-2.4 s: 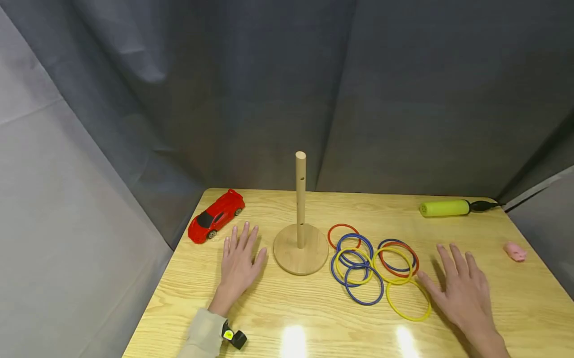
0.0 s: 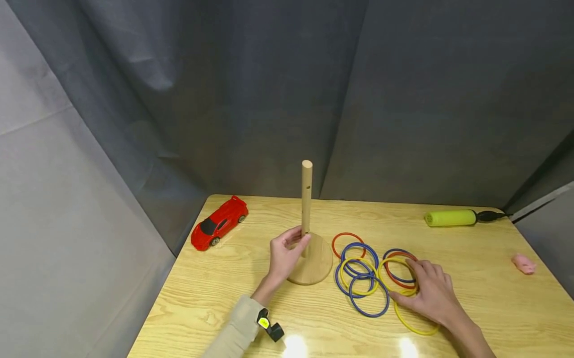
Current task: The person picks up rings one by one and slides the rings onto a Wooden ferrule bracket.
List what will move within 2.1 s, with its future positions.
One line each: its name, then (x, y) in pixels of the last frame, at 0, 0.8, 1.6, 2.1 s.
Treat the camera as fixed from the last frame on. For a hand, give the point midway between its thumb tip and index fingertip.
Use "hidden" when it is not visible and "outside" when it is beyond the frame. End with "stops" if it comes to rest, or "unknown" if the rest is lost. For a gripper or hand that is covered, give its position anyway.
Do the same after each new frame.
yellow plastic ring: (398, 275) (396, 259) (365, 205) (345, 166)
right hand: (403, 274) (402, 257) (372, 208) (354, 172)

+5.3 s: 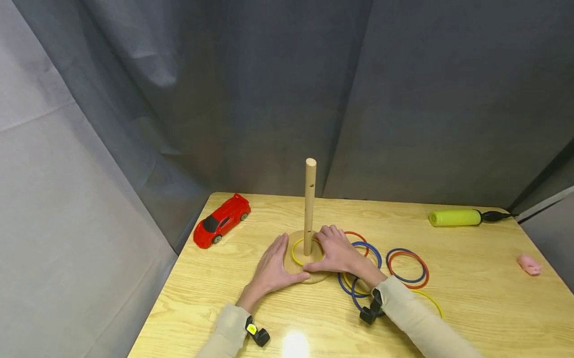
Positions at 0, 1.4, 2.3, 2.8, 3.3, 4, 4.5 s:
yellow plastic ring: (421, 311) (421, 311) (420, 311) (420, 314) (420, 318) (415, 304) (401, 293)
right hand: (316, 250) (411, 284) (423, 307) (423, 309) (421, 313) (417, 301) (402, 288)

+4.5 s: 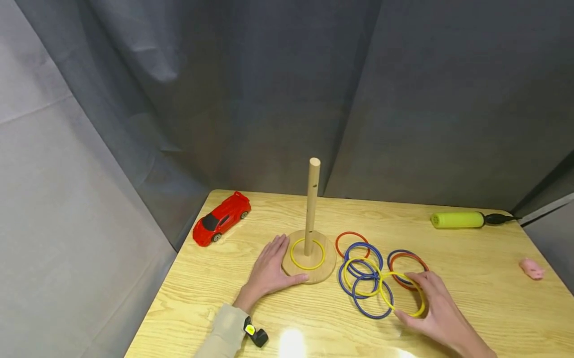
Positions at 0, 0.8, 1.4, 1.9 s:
yellow plastic ring: (402, 295) (373, 253) (365, 202) (351, 174)
right hand: (404, 290) (379, 250) (372, 203) (358, 176)

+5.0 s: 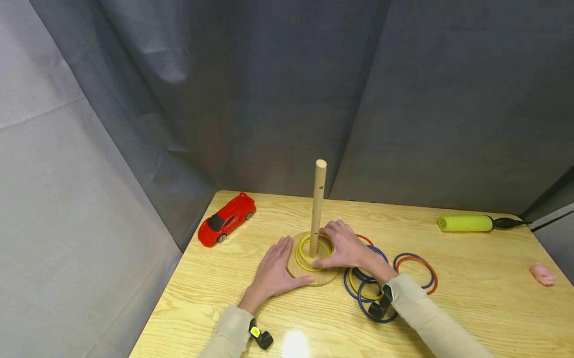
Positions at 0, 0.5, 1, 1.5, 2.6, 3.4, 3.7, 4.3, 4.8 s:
blue plastic ring: (378, 300) (378, 300) (378, 300) (378, 300) (379, 301) (378, 300) (378, 300) (385, 295) (388, 276)
right hand: (324, 245) (323, 244) (339, 240) (366, 254) (381, 296) (383, 295) (382, 297) (388, 291) (391, 275)

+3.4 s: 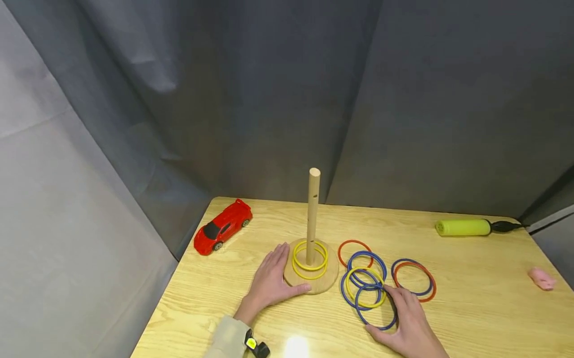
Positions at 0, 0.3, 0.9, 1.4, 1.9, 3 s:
blue plastic ring: (376, 307) (376, 308) (383, 302) (385, 284) (382, 242) (331, 178)
right hand: (380, 302) (380, 304) (385, 298) (388, 283) (386, 242) (339, 181)

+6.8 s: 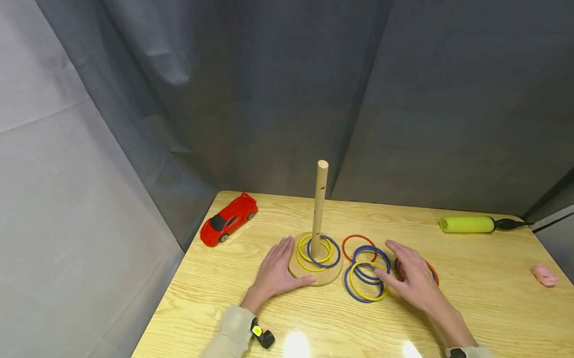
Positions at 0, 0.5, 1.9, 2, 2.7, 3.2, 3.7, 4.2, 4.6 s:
red plastic ring: (418, 276) (418, 276) (421, 277) (421, 277) (422, 275) (422, 275) (415, 268) (401, 247) (388, 227)
right hand: (386, 255) (411, 264) (423, 274) (422, 273) (424, 272) (424, 272) (417, 265) (404, 246) (392, 227)

